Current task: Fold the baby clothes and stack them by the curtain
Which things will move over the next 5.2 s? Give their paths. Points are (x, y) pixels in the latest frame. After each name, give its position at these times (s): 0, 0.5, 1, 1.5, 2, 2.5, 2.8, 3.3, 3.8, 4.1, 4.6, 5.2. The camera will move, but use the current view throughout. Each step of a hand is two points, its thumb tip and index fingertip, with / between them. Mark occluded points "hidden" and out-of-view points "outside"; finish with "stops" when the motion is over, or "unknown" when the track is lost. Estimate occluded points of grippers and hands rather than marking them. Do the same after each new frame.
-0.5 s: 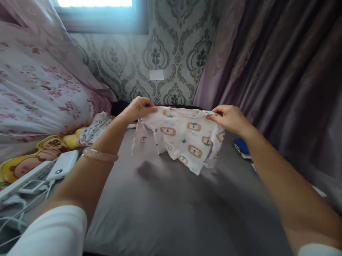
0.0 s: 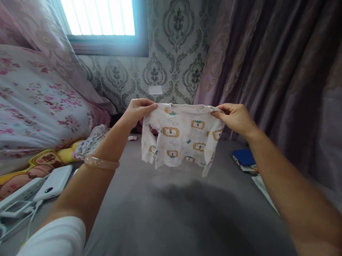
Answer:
white lion-print baby shirt: (182, 134) (186, 136) (183, 141) (184, 143) (181, 145) (185, 144) (183, 139) (183, 148) (179, 189) (174, 190) (172, 184) (172, 181)
left hand: (159, 106)/(157, 108) (163, 113)/(161, 114) (162, 113)/(161, 114) (162, 124)/(162, 123) (162, 124)/(159, 124) (163, 121)/(162, 121) (159, 117)/(158, 118) (150, 119)/(150, 118) (140, 127)/(140, 125) (154, 152)/(154, 153) (155, 151)/(156, 151) (156, 151)/(156, 152)
right hand: (209, 113)/(210, 114) (205, 117)/(206, 117) (204, 122)/(206, 122) (207, 133)/(205, 135) (204, 129)/(203, 131) (202, 126)/(200, 128) (204, 120)/(205, 120) (212, 129)/(211, 126) (213, 138)/(211, 136) (192, 157)/(193, 157) (188, 155)/(188, 157) (186, 156)/(187, 156)

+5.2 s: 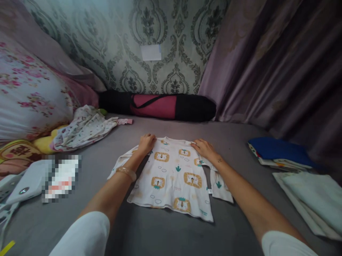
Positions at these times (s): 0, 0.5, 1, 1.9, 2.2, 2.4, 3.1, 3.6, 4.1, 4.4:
left hand: (155, 139)/(156, 139) (192, 151)/(195, 150) (201, 154)/(199, 147) (203, 157)/(202, 149) (199, 154)/(201, 149) (200, 156)/(202, 149) (201, 157)/(200, 149) (213, 193)/(212, 187) (214, 223)/(208, 222) (215, 222)/(214, 223)
right hand: (192, 145)/(193, 145) (206, 145)/(209, 152) (207, 149)/(211, 152) (248, 161)/(250, 161) (249, 160)/(247, 158) (211, 153)/(208, 147) (233, 162)/(232, 156) (225, 164)/(222, 158) (207, 165)/(205, 165) (209, 165)/(206, 165)

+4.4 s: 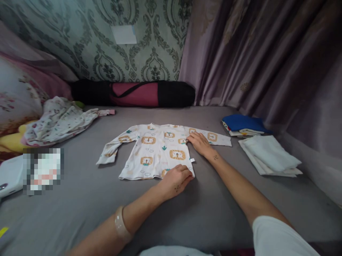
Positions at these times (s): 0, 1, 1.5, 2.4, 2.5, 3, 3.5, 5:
left hand: (193, 177)/(193, 179) (109, 152)/(102, 156) (88, 139)/(92, 135) (87, 134)/(84, 137) (92, 135)/(86, 137) (84, 125)/(84, 126) (86, 132)/(84, 133) (130, 167)/(125, 172)
right hand: (190, 140)/(187, 141) (148, 130)/(145, 128) (136, 130)/(136, 126) (132, 134)/(136, 126) (132, 134)/(136, 126) (138, 130)/(137, 126) (132, 133)/(136, 127) (188, 171)/(192, 174)

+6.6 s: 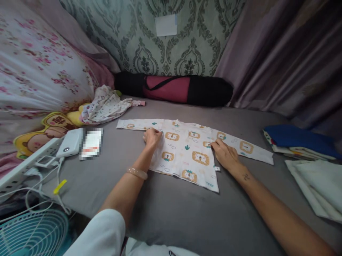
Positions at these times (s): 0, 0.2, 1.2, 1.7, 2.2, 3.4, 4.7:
left hand: (160, 133)/(159, 134) (157, 130)/(157, 131) (157, 138)/(156, 139) (155, 154)/(147, 161) (150, 159)/(145, 157) (183, 129)/(183, 129) (181, 137)/(180, 129)
right hand: (214, 148)/(211, 147) (216, 147)/(213, 147) (216, 149)/(209, 146) (211, 176)/(217, 183) (213, 180)/(225, 190) (199, 126)/(195, 125) (186, 140)/(187, 131)

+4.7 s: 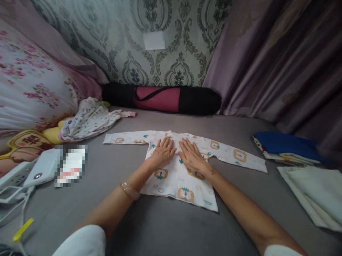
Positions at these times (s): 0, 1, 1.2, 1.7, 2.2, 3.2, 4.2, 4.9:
left hand: (174, 149)/(173, 141) (176, 181)/(174, 164) (171, 187)/(172, 169) (165, 188)/(168, 172) (198, 156)/(202, 149) (207, 159)/(205, 141) (180, 137)/(173, 132) (164, 138)/(161, 131)
right hand: (180, 153)/(180, 143) (181, 181)/(177, 167) (185, 194)/(180, 176) (200, 185)/(192, 171) (261, 162)/(256, 158) (240, 114)/(242, 114) (219, 125)/(215, 127) (208, 137)/(205, 135)

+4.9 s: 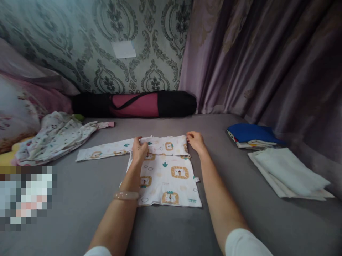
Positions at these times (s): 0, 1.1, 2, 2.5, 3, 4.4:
left hand: (145, 143)/(142, 137) (143, 147)/(148, 143) (91, 153)/(95, 152) (81, 153)/(75, 158) (81, 145)/(81, 144) (82, 144)/(80, 145)
right hand: (188, 136)/(185, 134) (173, 143)/(178, 136) (171, 139)/(175, 133) (127, 152)/(128, 152) (129, 153)/(126, 153) (134, 146)/(135, 141)

